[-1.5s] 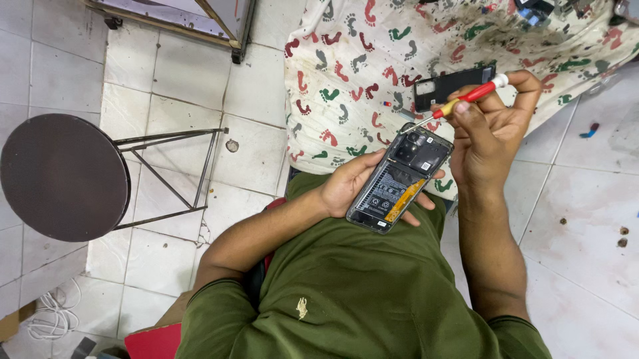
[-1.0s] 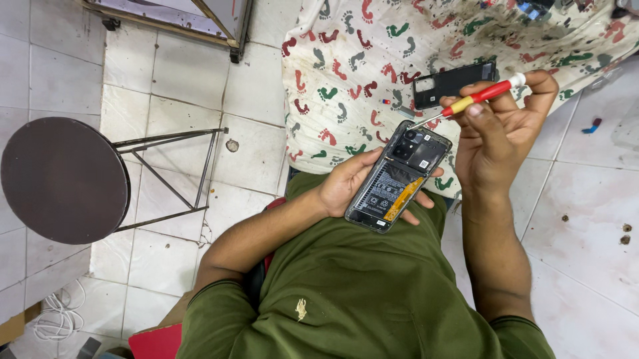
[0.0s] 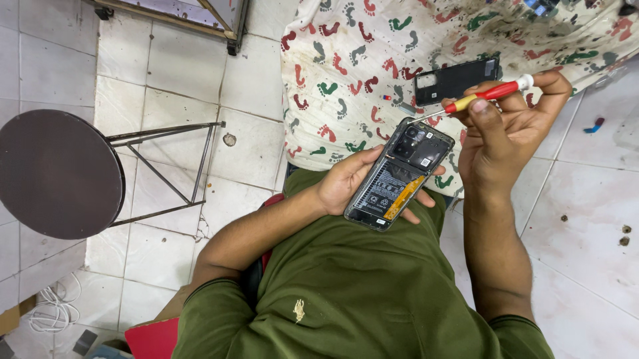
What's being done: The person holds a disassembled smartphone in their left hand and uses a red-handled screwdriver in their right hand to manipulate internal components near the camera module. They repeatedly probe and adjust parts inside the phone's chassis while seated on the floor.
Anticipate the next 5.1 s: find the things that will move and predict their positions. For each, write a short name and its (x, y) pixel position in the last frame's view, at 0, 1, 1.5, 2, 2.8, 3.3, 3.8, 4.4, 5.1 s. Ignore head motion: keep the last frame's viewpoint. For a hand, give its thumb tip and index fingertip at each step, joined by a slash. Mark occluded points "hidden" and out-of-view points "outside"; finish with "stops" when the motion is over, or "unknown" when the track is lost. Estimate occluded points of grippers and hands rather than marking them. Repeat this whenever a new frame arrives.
disassembled smartphone: (398, 175) (393, 171) (392, 168) (391, 166) stops
red and yellow screwdriver: (475, 98) (498, 146) (451, 160) (430, 163) (445, 164) (483, 145) (472, 162) (447, 168) (449, 178)
small black camera cover: (408, 142) (400, 136) (399, 133) (397, 130) (397, 131) (397, 129) (395, 129) stops
left hand: (381, 144)/(432, 154) (373, 139)/(425, 150) (370, 136)/(418, 154) (369, 135)/(415, 150) (371, 135)/(417, 152) (369, 132)/(422, 138) (367, 133)/(418, 143) stops
right hand: (476, 102)/(528, 81) (498, 140)/(590, 133) (444, 158)/(512, 167) (427, 175)/(480, 180) (450, 173)/(510, 168) (484, 143)/(552, 142) (463, 167)/(540, 174) (443, 184)/(495, 190) (439, 178)/(492, 183)

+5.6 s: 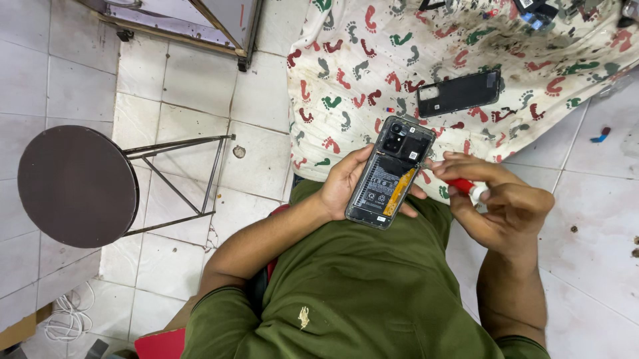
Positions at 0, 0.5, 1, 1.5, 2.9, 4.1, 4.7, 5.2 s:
disassembled smartphone: (390, 173) (389, 173) (391, 174) (394, 175) (393, 187) (391, 189) (388, 187) (388, 184)
red and yellow screwdriver: (452, 181) (456, 167) (473, 139) (480, 153) (447, 133) (469, 116) (433, 179) (427, 183)
small black camera cover: (395, 138) (394, 139) (394, 137) (404, 142) hidden (403, 114) stops
left hand: (370, 143)/(417, 153) (367, 143)/(416, 152) (371, 142)/(420, 146) (375, 146)/(420, 146) (388, 156)/(426, 169) (376, 173)/(416, 146) (370, 175)/(402, 144) (370, 178)/(403, 135)
right hand: (445, 187)/(490, 189) (450, 173)/(518, 171) (480, 142)/(515, 121) (471, 149)/(499, 131) (432, 167)/(432, 138) (448, 123)/(448, 114) (404, 195)/(406, 177) (401, 201)/(400, 181)

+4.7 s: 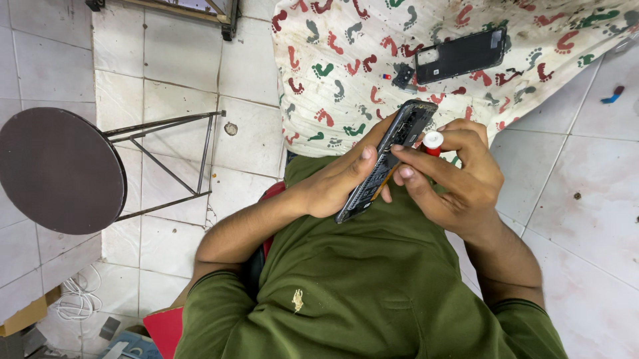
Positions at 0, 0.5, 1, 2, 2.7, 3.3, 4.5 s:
disassembled smartphone: (386, 161) (386, 157) (385, 155) (384, 155) (385, 157) (382, 154) (375, 166)
red and yellow screwdriver: (432, 150) (427, 154) (424, 145) (417, 154) (418, 156) (516, 312) (483, 153)
left hand: (367, 148)/(400, 114) (366, 152)/(401, 104) (369, 150)/(398, 104) (372, 155)/(401, 111) (369, 145)/(402, 105) (355, 133)/(396, 93) (342, 147)/(399, 117)
right hand: (402, 168)/(404, 149) (399, 174)/(398, 153) (396, 174)/(397, 146) (410, 173)/(395, 151) (403, 170)/(392, 147) (457, 284)/(460, 278) (463, 148)/(485, 138)

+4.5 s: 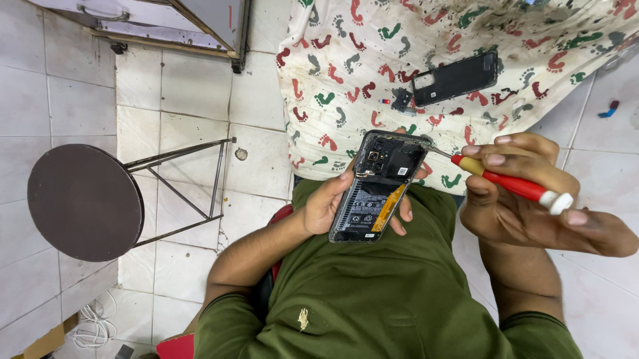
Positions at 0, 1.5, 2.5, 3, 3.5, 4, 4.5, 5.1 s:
disassembled smartphone: (379, 186) (385, 179) (388, 176) (389, 179) (392, 182) (399, 176) (392, 178) (389, 175)
red and yellow screwdriver: (485, 171) (470, 141) (492, 150) (488, 103) (492, 113) (489, 107) (502, 104) (508, 104)
left hand: (347, 169)/(401, 138) (362, 156)/(413, 147) (366, 150)/(422, 148) (364, 151)/(421, 156) (369, 164)/(418, 140) (377, 159)/(423, 137) (368, 148)/(423, 157) (364, 146)/(420, 151)
right hand: (464, 166)/(485, 156) (460, 154)/(553, 155) (495, 154)/(550, 145) (494, 107)/(532, 79) (501, 104)/(548, 82) (501, 96)/(542, 75) (512, 103)/(563, 68) (514, 107)/(569, 64)

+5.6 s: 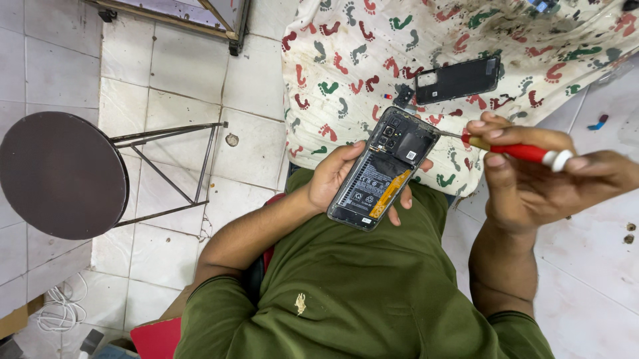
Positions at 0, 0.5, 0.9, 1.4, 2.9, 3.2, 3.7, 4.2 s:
red and yellow screwdriver: (491, 146) (471, 148) (478, 142) (485, 136) (457, 146) (451, 147) (486, 140) (466, 120)
left hand: (363, 140)/(417, 143) (366, 143)/(417, 145) (367, 143)/(417, 142) (367, 143)/(416, 140) (372, 143)/(416, 136) (372, 143)/(416, 139) (373, 147)/(422, 145) (367, 144)/(422, 164)
right hand: (493, 148)/(566, 161) (468, 160)/(535, 170) (461, 152)/(544, 164) (472, 140)/(555, 145) (444, 160)/(520, 162) (434, 152)/(516, 162) (492, 137)/(569, 118) (471, 123)/(524, 86)

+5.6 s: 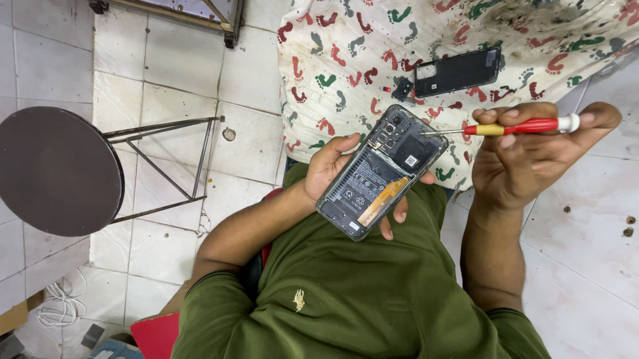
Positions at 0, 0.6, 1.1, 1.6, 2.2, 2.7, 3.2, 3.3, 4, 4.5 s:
red and yellow screwdriver: (503, 129) (526, 154) (482, 167) (474, 169) (482, 161) (477, 166) (482, 156) (483, 157) (492, 150) (484, 153)
left hand: (358, 133)/(419, 153) (359, 135)/(415, 149) (363, 141)/(414, 144) (365, 140)/(414, 135) (367, 141)/(417, 138) (365, 136)/(416, 144) (366, 139)/(412, 139) stops
right hand: (504, 129)/(579, 118) (526, 157)/(618, 154) (468, 169)/(540, 198) (465, 162)/(538, 185) (477, 166)/(554, 182) (477, 167)/(550, 182) (474, 154)/(558, 166) (480, 161)/(558, 172) (467, 150)/(557, 162) (475, 155)/(549, 170)

